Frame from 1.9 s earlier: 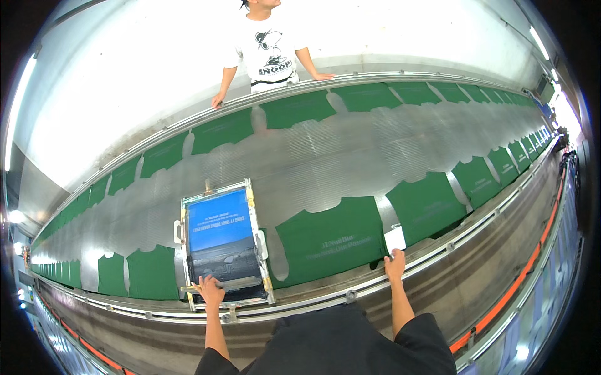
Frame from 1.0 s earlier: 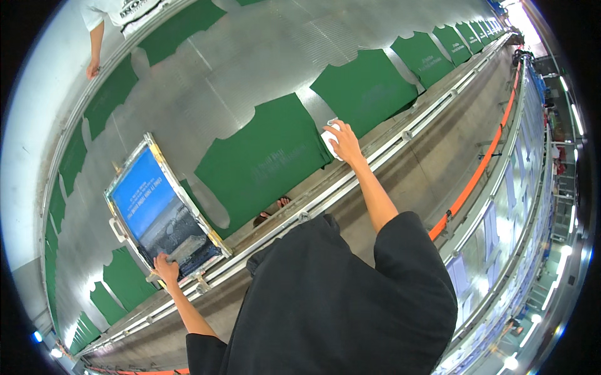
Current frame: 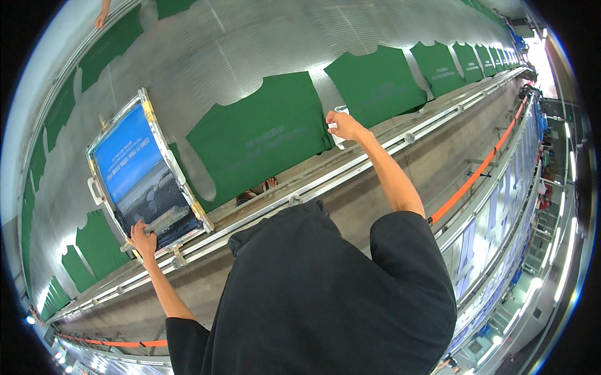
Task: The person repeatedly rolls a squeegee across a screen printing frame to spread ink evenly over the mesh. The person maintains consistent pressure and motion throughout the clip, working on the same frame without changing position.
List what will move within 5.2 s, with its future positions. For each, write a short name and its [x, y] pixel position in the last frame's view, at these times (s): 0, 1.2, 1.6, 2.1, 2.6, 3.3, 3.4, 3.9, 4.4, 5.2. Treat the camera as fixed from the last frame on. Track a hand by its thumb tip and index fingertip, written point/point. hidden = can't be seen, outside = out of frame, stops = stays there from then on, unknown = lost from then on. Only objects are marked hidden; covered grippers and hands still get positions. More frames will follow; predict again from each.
screen printing frame with blue mesh: [146, 175] [146, 175] [146, 175] [146, 175] [146, 175] [146, 167] [150, 162] [257, 100] [253, 106] [254, 112]
squeegee with yellow-marked handle: [160, 225] [160, 225] [161, 225] [161, 226] [164, 224] [169, 230] [176, 228] [304, 157] [294, 162] [283, 167]
left hand: [149, 234]/[146, 226] [149, 235]/[146, 227] [149, 234]/[146, 226] [149, 237]/[145, 228] [153, 237]/[151, 229] [160, 246]/[158, 237] [169, 244]/[166, 235] [298, 172]/[296, 157] [282, 181]/[282, 166] [278, 176]/[276, 164]
right hand: [329, 129]/[328, 122] [331, 138]/[333, 137] [348, 134]/[351, 127] [305, 131]/[315, 109] [316, 119]/[325, 112] [162, 142]/[166, 141] [170, 136]/[173, 134] [325, 60]/[327, 63] [312, 73]/[312, 77] [311, 75]/[313, 74]

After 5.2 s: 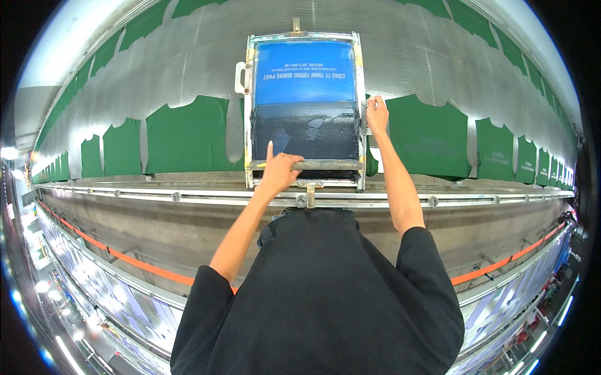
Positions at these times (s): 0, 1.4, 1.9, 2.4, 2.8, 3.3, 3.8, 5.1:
screen printing frame with blue mesh: [305, 107] [301, 107] [301, 107] [301, 107] [301, 107] [301, 101] [210, 109] [184, 120]
squeegee with yellow-marked handle: [306, 165] [303, 116] [304, 170] [304, 155] [303, 110] [303, 174] [215, 170] [180, 143]
left hand: [298, 171]/[301, 159] [271, 120]/[272, 112] [267, 176]/[269, 167] [305, 165]/[306, 148] [301, 118]/[302, 105] [292, 188]/[304, 171] [203, 181]/[211, 168] [159, 152]/[163, 144]
right hand: [371, 97]/[373, 98] [340, 118]/[340, 110] [338, 175]/[340, 166] [312, 153]/[316, 148] [375, 99]/[382, 98] [384, 89]/[374, 98] [273, 96]/[274, 101] [209, 139]/[206, 137]

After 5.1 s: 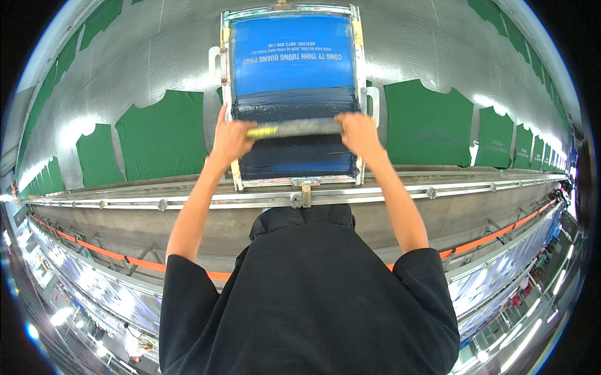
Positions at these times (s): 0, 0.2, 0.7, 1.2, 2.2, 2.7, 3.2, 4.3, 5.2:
screen printing frame with blue mesh: [294, 94] [294, 94] [294, 94] [294, 94] [293, 96] [174, 115] [158, 119] [153, 122] [153, 122]
squeegee with yellow-marked handle: [295, 128] [294, 100] [297, 138] [300, 157] [297, 180] [185, 173] [171, 173] [163, 136] [168, 168]
left hand: [252, 139]/[257, 127] [256, 110]/[256, 101] [253, 146]/[258, 134] [290, 168]/[290, 152] [279, 190]/[294, 171] [178, 183]/[186, 168] [163, 180]/[166, 167] [139, 149]/[142, 140] [166, 169]/[169, 160]
right hand: [346, 127]/[340, 124] [341, 102]/[337, 95] [349, 138]/[337, 129] [323, 167]/[316, 153] [381, 79]/[380, 92] [243, 81]/[245, 93] [209, 95]/[222, 95] [198, 139]/[191, 130] [178, 171]/[174, 158]

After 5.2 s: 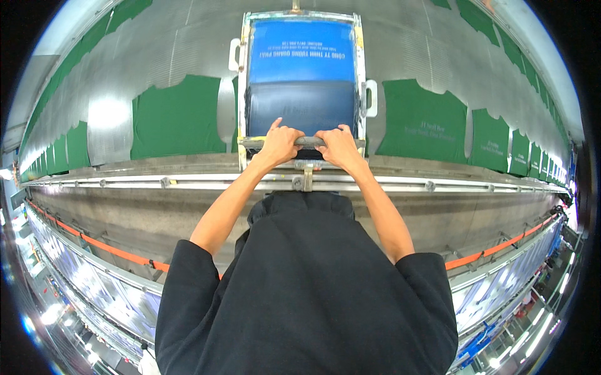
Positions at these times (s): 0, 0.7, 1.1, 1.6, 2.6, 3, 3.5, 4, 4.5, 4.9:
screen printing frame with blue mesh: [302, 86] [304, 84] [240, 80] [180, 100] [176, 100] [176, 100] [176, 100] [176, 100] [167, 100] [156, 99]
squeegee with yellow-marked handle: [302, 142] [304, 149] [243, 153] [175, 156] [174, 111] [174, 145] [175, 154] [173, 106] [168, 165] [167, 161]
left hand: [297, 144]/[302, 134] [285, 158]/[301, 142] [233, 163]/[245, 150] [171, 163]/[179, 153] [150, 120]/[156, 113] [151, 151]/[157, 140] [172, 163]/[172, 150] [169, 112]/[173, 104] [161, 176]/[166, 160] [163, 171]/[167, 156]
right hand: [321, 147]/[317, 132] [379, 70]/[375, 83] [321, 70]/[319, 80] [240, 78]/[243, 84] [202, 108]/[200, 102] [204, 141]/[200, 134] [187, 160]/[181, 149] [199, 95]/[219, 85] [213, 71]/[216, 82] [201, 59]/[203, 67]

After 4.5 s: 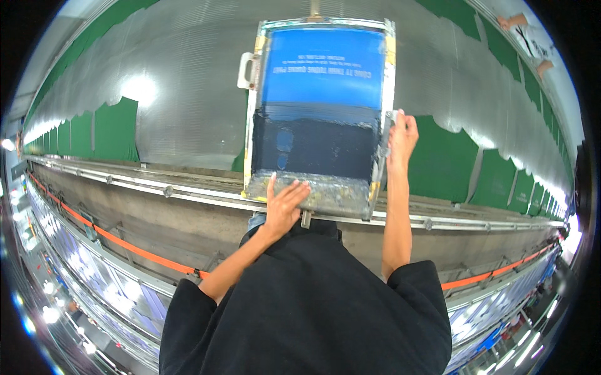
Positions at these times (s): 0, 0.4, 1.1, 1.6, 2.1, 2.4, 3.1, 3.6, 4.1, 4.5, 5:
screen printing frame with blue mesh: [320, 112] [318, 110] [310, 104] stops
squeegee with yellow-marked handle: [310, 193] [315, 190] [307, 178] [307, 187] [307, 179] [308, 171] [316, 120] [304, 191] [304, 167] [313, 107] [303, 208]
left hand: [294, 203]/[310, 186] [303, 200]/[317, 185] [293, 191]/[303, 174] [296, 197]/[309, 181] [265, 183]/[269, 168] [264, 171]/[270, 161] [265, 120]/[277, 109] [257, 189]/[267, 177] [306, 179]/[302, 161] [310, 117]/[312, 103] [282, 215]/[303, 200]
right hand: [401, 111]/[398, 122] [415, 104]/[413, 112] [394, 99]/[392, 104] [396, 107]/[391, 114] [348, 194]/[354, 170] [354, 180]/[352, 171] [371, 131]/[362, 119] [351, 197]/[347, 185] [316, 166]/[320, 160] [410, 115]/[408, 114] [419, 103]/[412, 114]

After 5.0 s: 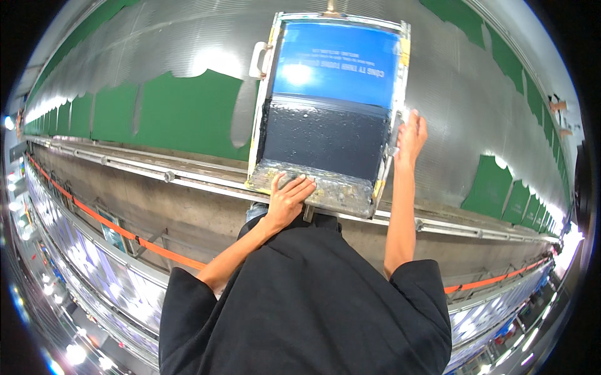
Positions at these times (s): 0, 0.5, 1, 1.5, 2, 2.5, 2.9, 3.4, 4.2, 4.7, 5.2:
screen printing frame with blue mesh: [329, 108] [211, 91] [199, 92] [191, 92] [191, 92] [191, 92] [191, 92] [205, 95] [142, 91] [136, 95] [128, 97]
squeegee with yellow-marked handle: [314, 189] [205, 154] [193, 149] [190, 126] [195, 99] [190, 137] [188, 145] [192, 98] [128, 141] [122, 136] [121, 127]
left hand: [296, 195]/[314, 182] [198, 160]/[208, 149] [185, 154]/[191, 143] [164, 128]/[171, 120] [170, 101]/[176, 94] [165, 142]/[170, 132] [185, 146]/[190, 140] [186, 103]/[193, 95] [124, 144]/[129, 136] [118, 141]/[123, 132] [107, 128]/[114, 121]
right hand: [414, 112]/[408, 121] [287, 86]/[284, 94] [263, 86]/[272, 89] [221, 133]/[219, 122] [226, 105]/[224, 96] [217, 148]/[215, 135] [198, 151]/[198, 141] [257, 84]/[258, 94] [177, 79]/[177, 87] [160, 85]/[167, 88] [134, 130]/[135, 121]

